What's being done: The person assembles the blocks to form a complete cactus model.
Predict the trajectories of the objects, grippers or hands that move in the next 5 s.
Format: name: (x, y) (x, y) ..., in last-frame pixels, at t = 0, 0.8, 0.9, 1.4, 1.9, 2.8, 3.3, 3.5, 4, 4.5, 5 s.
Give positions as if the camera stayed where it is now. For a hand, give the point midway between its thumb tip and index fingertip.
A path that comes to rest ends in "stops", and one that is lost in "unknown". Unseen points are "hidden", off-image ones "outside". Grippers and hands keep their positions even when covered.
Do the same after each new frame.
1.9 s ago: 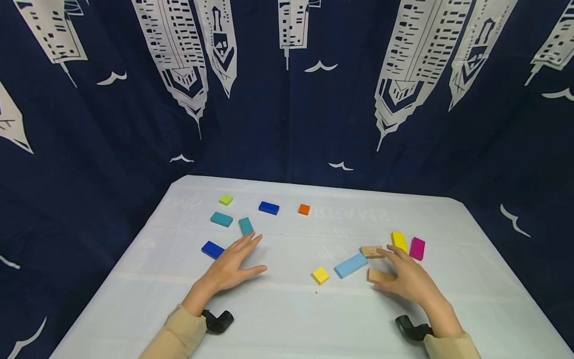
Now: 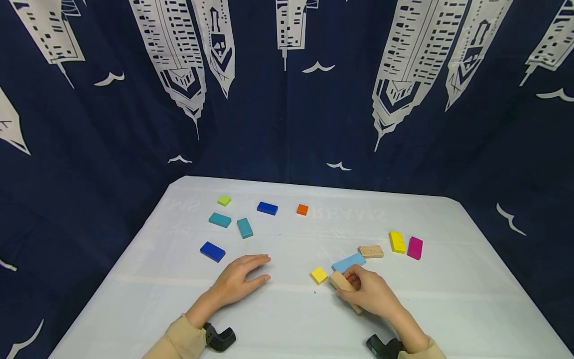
long natural wood block: (346, 292) (313, 286) (310, 287) (305, 288) (300, 287) (298, 298) (298, 302) stops
left hand: (276, 268) (303, 286) (305, 288) (305, 288) (303, 286) (302, 296) (302, 303) (302, 306) stops
right hand: (346, 286) (313, 274) (310, 274) (304, 276) (306, 285) (306, 297) (305, 303) (305, 303) (305, 302) (325, 282) (350, 262)

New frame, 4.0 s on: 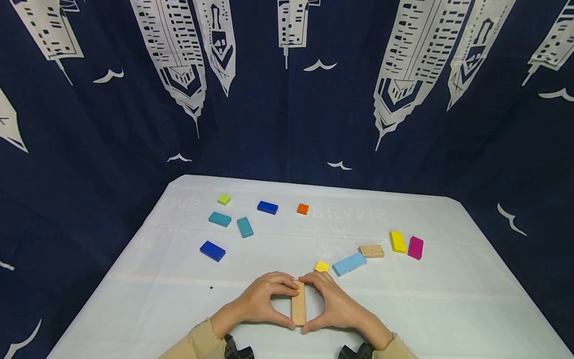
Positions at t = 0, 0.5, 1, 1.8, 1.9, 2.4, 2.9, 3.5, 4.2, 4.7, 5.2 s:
long light blue block: (349, 263) (349, 263) (349, 263) (350, 264) (351, 265) (352, 267) (351, 265) (343, 262) (316, 256) (307, 251) (304, 252)
right hand: (306, 302) (326, 282) (351, 262) (355, 262) (356, 263) (355, 267) (354, 265) (345, 256) (319, 248) (310, 243) (309, 244)

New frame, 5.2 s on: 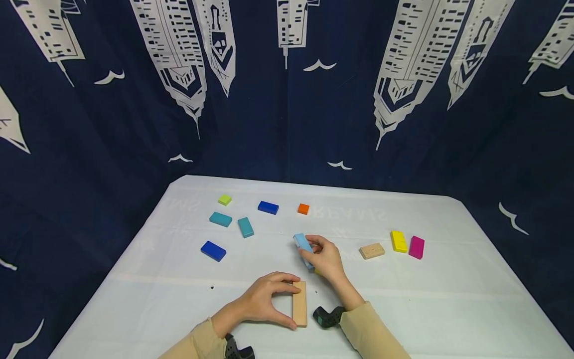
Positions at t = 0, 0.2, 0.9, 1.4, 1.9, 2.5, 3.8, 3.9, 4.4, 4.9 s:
long light blue block: (304, 251) (304, 253) (301, 257) (301, 259) (299, 264) stops
right hand: (309, 244) (310, 245) (309, 246) (306, 248) (305, 254) (306, 257) (305, 258) (305, 258) (305, 258) (310, 258)

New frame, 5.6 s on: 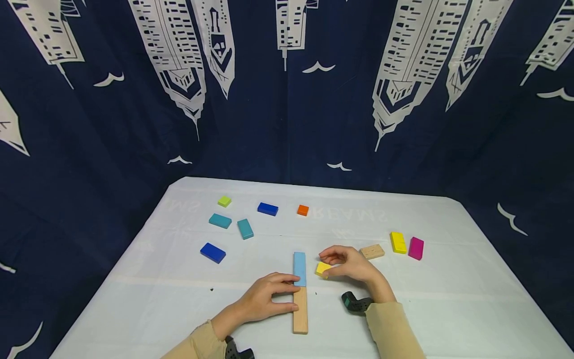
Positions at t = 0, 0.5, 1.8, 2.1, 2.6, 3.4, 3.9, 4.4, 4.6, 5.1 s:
small yellow square block: (323, 269) (323, 269) (316, 249) (309, 247) (301, 247) stops
right hand: (328, 264) (331, 269) (324, 248) (317, 245) (310, 245) (308, 247) (308, 248) (308, 248) (308, 247) (335, 244)

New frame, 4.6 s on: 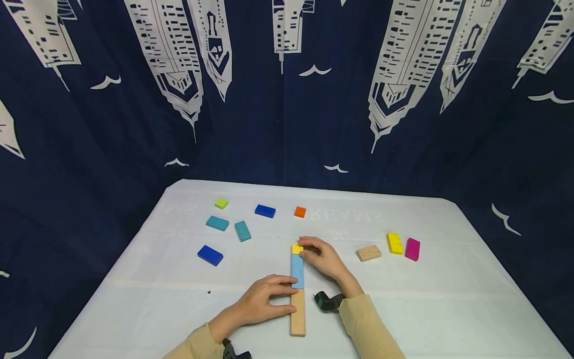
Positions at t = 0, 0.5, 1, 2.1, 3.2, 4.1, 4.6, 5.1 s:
short natural wood block: (369, 253) (369, 253) hidden (364, 253) (325, 261) (317, 264) stops
right hand: (306, 248) (333, 245) (360, 241) (371, 252) (332, 261) (323, 265) stops

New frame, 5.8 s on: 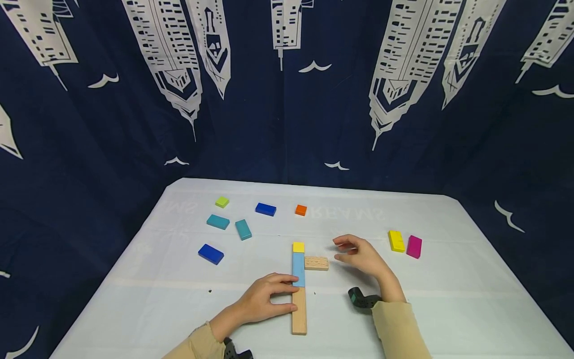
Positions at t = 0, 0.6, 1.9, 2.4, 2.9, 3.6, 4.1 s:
yellow rectangular block: (396, 241) (396, 241) (396, 241) (396, 240) (396, 241) (378, 238) (358, 237)
right hand: (341, 249) (377, 236) (408, 241) (404, 243) (404, 242) (387, 237) (367, 237)

